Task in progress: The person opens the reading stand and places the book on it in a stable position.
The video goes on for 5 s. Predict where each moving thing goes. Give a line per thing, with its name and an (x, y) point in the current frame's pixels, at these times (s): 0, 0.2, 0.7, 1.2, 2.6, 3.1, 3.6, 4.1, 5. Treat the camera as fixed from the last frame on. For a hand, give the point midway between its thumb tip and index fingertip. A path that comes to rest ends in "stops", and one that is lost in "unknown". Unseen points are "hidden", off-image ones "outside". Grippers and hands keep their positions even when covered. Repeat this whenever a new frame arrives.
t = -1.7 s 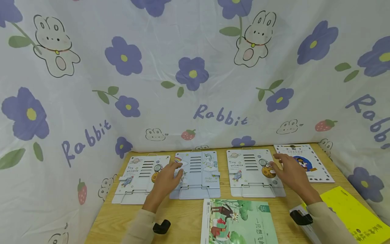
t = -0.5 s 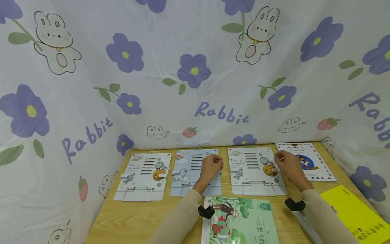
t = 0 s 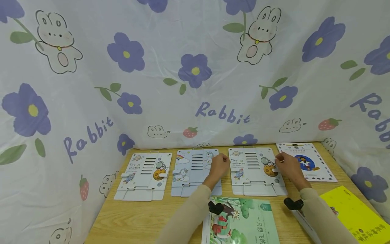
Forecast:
white space-print reading stand: (255, 170) (256, 170) (255, 170) (255, 169) (255, 160) (254, 159) (252, 161) stops
left hand: (222, 158) (224, 158) (223, 161) (222, 162) (225, 149) (224, 145) (223, 145) (225, 145) (226, 141)
right hand: (269, 158) (269, 159) (269, 160) (270, 160) (273, 153) (274, 155) (268, 155) (264, 152) (258, 162)

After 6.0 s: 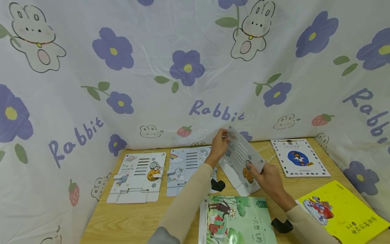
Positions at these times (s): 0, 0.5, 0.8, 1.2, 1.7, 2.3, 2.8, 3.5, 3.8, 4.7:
left hand: (223, 134) (224, 131) (224, 128) (237, 130) (243, 150) (243, 150) (244, 151) (244, 151) (244, 151) (248, 151)
right hand: (243, 162) (238, 163) (238, 163) (238, 163) (238, 165) (253, 162) (274, 161) (272, 161) (271, 160) (251, 160)

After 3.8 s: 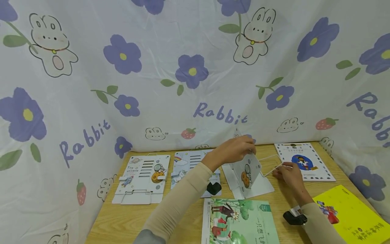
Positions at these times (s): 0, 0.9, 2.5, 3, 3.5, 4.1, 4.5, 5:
left hand: (247, 153) (250, 153) (261, 155) (261, 155) (259, 149) (241, 139) (231, 137) (232, 140)
right hand: (275, 163) (254, 163) unknown

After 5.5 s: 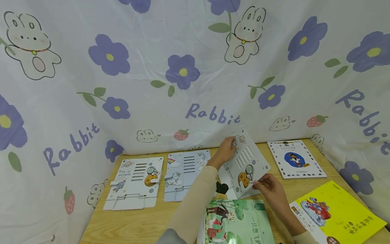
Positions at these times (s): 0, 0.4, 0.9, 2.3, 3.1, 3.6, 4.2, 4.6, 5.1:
white space-print reading stand: (242, 164) (242, 164) (243, 162) (247, 160) (243, 157) (241, 155) (238, 151) stops
left hand: (229, 140) (229, 140) (227, 139) (219, 145) (215, 148) (212, 148) (211, 146) stops
right hand: (249, 179) (249, 179) (253, 175) (266, 158) (261, 150) (258, 146) (255, 143) stops

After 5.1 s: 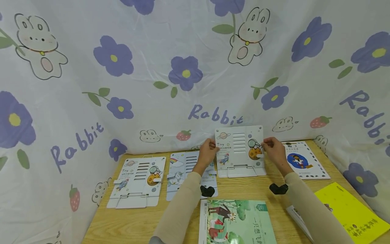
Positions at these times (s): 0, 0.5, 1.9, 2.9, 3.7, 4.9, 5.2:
green illustrated book: (237, 226) (237, 226) (237, 226) (239, 223) (240, 213) (237, 185) (237, 179)
left hand: (212, 145) (211, 145) (232, 202) (232, 202) (228, 187) (219, 165) (217, 161)
right hand: (256, 142) (258, 142) (259, 198) (254, 199) (251, 188) (257, 175) (252, 174)

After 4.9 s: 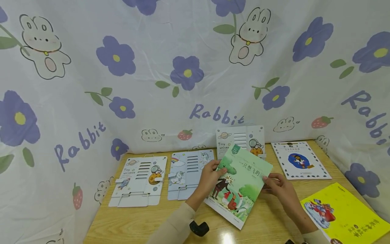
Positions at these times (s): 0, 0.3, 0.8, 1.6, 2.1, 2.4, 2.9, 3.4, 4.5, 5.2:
green illustrated book: (238, 184) (238, 178) (239, 170) (242, 148) (244, 136) (247, 128) (246, 127) (245, 129) stops
left hand: (220, 164) (219, 161) (219, 155) (219, 142) (222, 133) (223, 127) stops
right hand: (258, 174) (253, 174) (252, 169) (255, 145) (258, 132) (260, 127) (259, 124) (258, 126) (252, 138) (254, 139)

